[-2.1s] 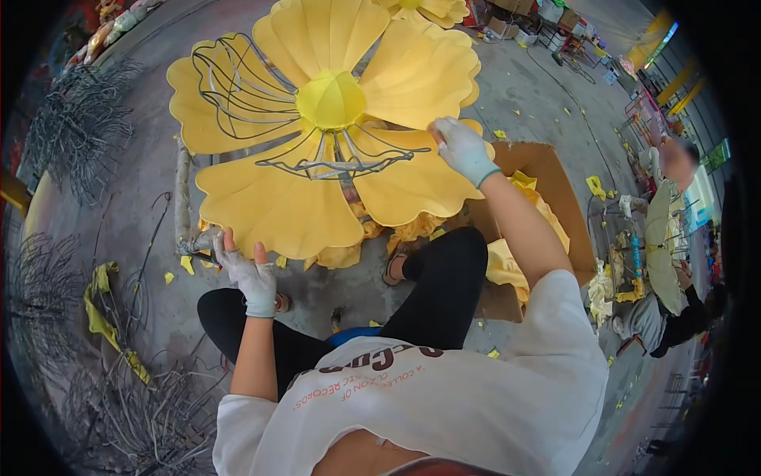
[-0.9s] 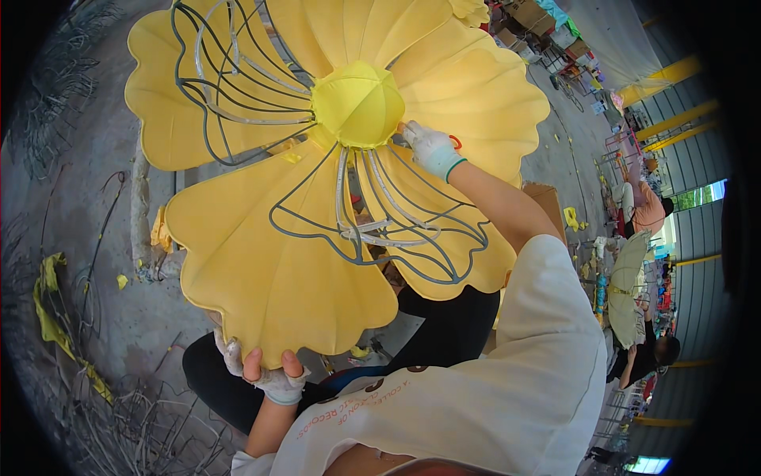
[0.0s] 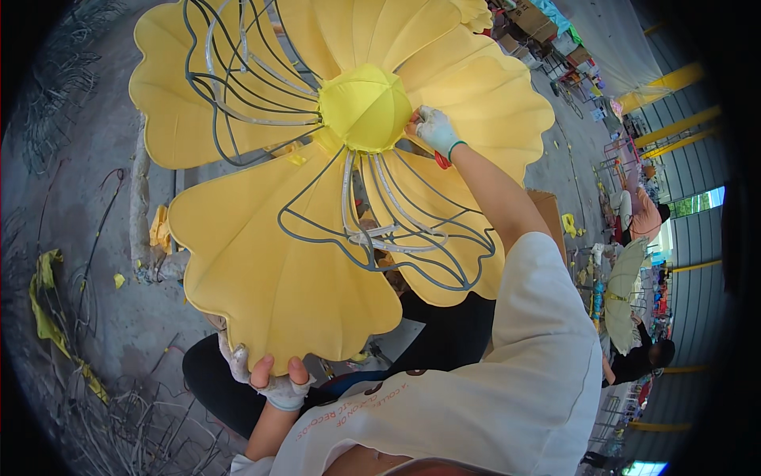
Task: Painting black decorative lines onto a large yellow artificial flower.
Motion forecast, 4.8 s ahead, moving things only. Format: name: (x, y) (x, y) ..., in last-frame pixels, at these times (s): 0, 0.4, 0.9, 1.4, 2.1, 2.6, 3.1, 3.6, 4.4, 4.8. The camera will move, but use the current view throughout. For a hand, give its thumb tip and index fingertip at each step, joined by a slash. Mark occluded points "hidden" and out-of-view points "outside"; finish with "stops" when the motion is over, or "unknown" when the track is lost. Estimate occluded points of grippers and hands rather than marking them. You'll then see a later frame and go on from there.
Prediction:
red-handled scissors: (440, 156) (444, 156) (439, 153) (433, 150) (486, 182) (439, 404) (407, 383) (392, 382) (336, 398) (299, 420)
red cup with blue rim and wire hook: hidden hidden hidden hidden (191, 270) (191, 270) (191, 270) (203, 276) (114, 356) (250, 456)
red paintbrush with yellow tip: hidden hidden hidden hidden hidden hidden (198, 271) (211, 283) (131, 363) (252, 457)
left hand: (293, 360)/(272, 355) (297, 358)/(276, 355) (297, 361)/(273, 358) (295, 356)/(271, 352) (297, 350)/(266, 341) (160, 375)/(174, 372) (197, 297)/(195, 290) (216, 291)/(217, 288) (139, 369)/(156, 370) (253, 456)/(273, 453)
right hand: (410, 127)/(414, 123) (413, 129)/(417, 124) (414, 127)/(417, 123) (414, 117)/(415, 122) (450, 150)/(458, 146) (439, 359)/(434, 365) (382, 344)/(390, 353) (373, 336)/(381, 352) (356, 353)/(359, 370) (344, 376)/(344, 398)

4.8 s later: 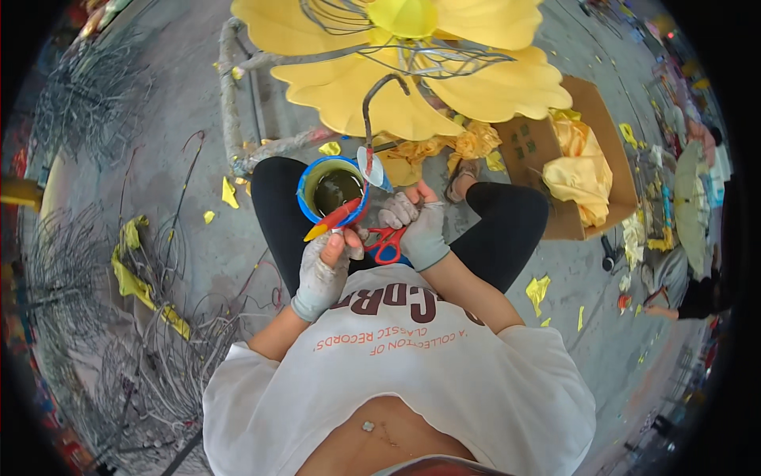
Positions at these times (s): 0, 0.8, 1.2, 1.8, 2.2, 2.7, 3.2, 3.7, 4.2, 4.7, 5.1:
red-handled scissors: (385, 242) (412, 260) hidden hidden hidden hidden hidden hidden hidden hidden hidden
red cup with blue rim and wire hook: (333, 192) (407, 211) (393, 198) (417, 195) (396, 190) (383, 197) (389, 196) (393, 199) (400, 200) (397, 200) (394, 200)
red paintbrush with yellow tip: (334, 218) (399, 240) (386, 224) (385, 215) (384, 211) (383, 208) (388, 209) (387, 221) (400, 220) (403, 201) (396, 204)
left hand: (335, 233)/(356, 240) (390, 250)/(406, 248) (380, 234)/(384, 251) (385, 186)/(372, 189) (393, 195)/(384, 197) (408, 208)/(401, 212) (428, 221)/(422, 228) (401, 224)/(401, 236) stops
right hand: (424, 183)/(427, 206) (436, 204)/(438, 222) (538, 217)/(543, 211) (536, 398)/(542, 357) (541, 357)/(549, 334) (548, 371)/(562, 389) (544, 392)/(563, 431) (411, 283)/(415, 276) (401, 219)/(406, 213) (410, 199)/(411, 201) (403, 198)/(402, 202)

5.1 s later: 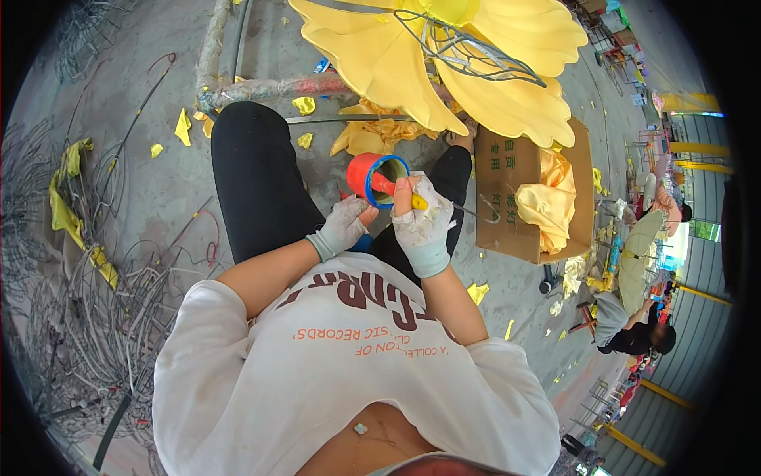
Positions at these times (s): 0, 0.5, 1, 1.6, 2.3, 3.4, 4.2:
red cup with blue rim and wire hook: (379, 180) (374, 173) (377, 176) (374, 176) (371, 173) (277, 146) (182, 48)
red paintbrush with yellow tip: (394, 189) (404, 193) (399, 198) (401, 195) (418, 195) (524, 165) (568, 115)
left hand: (376, 211)/(368, 218) (370, 205)/(365, 214) (370, 208)/(366, 218) (371, 208)/(366, 214) (363, 202)/(361, 215) (273, 180)/(275, 205) (195, 71)/(201, 85)
right hand: (401, 185)/(397, 188) (420, 197)/(413, 197) (407, 212)/(405, 196) (410, 216)/(410, 198) (460, 210)/(440, 213) (545, 186)/(541, 188) (581, 128)/(576, 126)

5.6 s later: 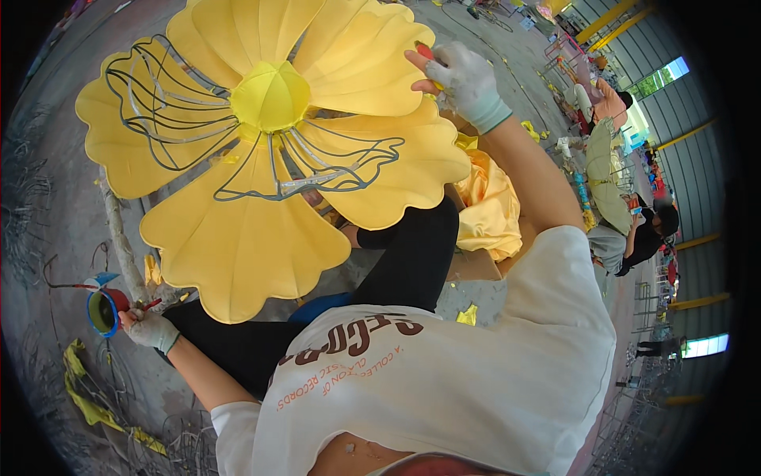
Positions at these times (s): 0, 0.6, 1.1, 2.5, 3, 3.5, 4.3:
red cup with blue rim and wire hook: (107, 311) (109, 306) (109, 306) (105, 302) (100, 293) (105, 293) (107, 292)
red paintbrush with yellow tip: (428, 58) (381, 80) (365, 102) (482, 136) (474, 145) (379, 131) (323, 143)
left hand: (119, 314)/(132, 319) (121, 310)/(134, 315) (124, 309)/(137, 314) (119, 308)/(132, 314) (113, 298)/(127, 308) (120, 300)/(133, 310) (122, 297)/(135, 307)
right hand: (419, 74)/(416, 55) (400, 111)/(391, 104) (392, 122)/(390, 119) (495, 160)/(482, 139) (492, 145)/(486, 134) (400, 127)/(395, 129) (340, 140)/(334, 137)

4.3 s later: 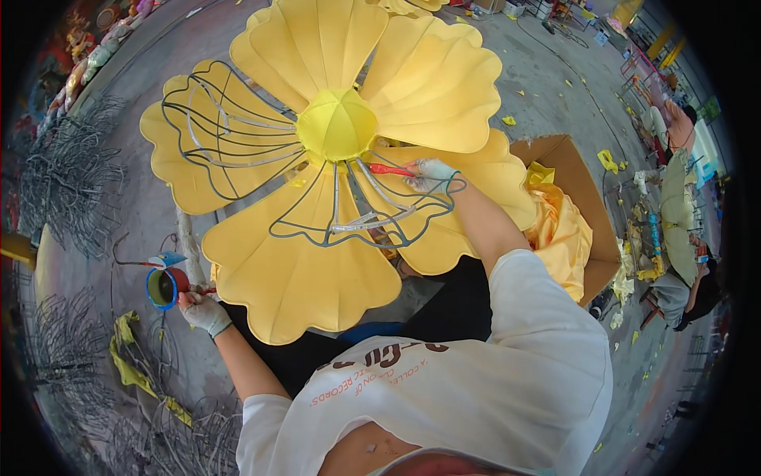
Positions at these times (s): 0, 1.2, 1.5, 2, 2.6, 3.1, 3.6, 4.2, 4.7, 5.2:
red paintbrush with yellow tip: (391, 170) (397, 161) (393, 158) (393, 162) (399, 154) (406, 162) (399, 166) (389, 170) (397, 161) (403, 158)
right hand: (408, 168)/(402, 165) (414, 164)/(409, 160) (412, 165)/(407, 160) (411, 163)/(406, 159) (419, 158)/(413, 153) (420, 162)/(414, 158) (416, 165)/(411, 162) (403, 167)/(398, 164) (416, 164)/(410, 160) (423, 163)/(419, 158)

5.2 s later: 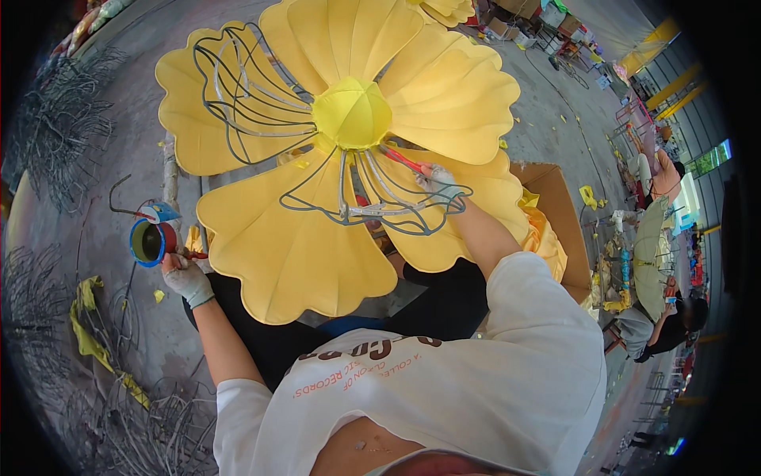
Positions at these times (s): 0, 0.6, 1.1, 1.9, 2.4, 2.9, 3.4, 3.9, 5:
red cup with blue rim and wire hook: (152, 242) (151, 242) (154, 238) (147, 253) (145, 262) (144, 268) (149, 259) (153, 254) (158, 249)
red paintbrush with yellow tip: (404, 161) (398, 169) (396, 165) (474, 209) (375, 219) (351, 179) (337, 186) (333, 184) (331, 178)
left hand: (167, 256)/(176, 264) (175, 256)/(176, 257) (182, 254)/(182, 255) (166, 264)/(174, 274) (161, 279)/(171, 290) (158, 283)/(168, 295) (167, 273)/(174, 285) (177, 270)/(178, 272) (180, 266)/(184, 276)
right hand: (423, 168)/(419, 163) (413, 171)/(408, 166) (414, 166)/(407, 164) (489, 222)/(484, 220) (387, 222)/(384, 222) (349, 191)/(347, 192) (330, 195)/(332, 190) (325, 195)/(330, 189) (312, 181)/(311, 180)

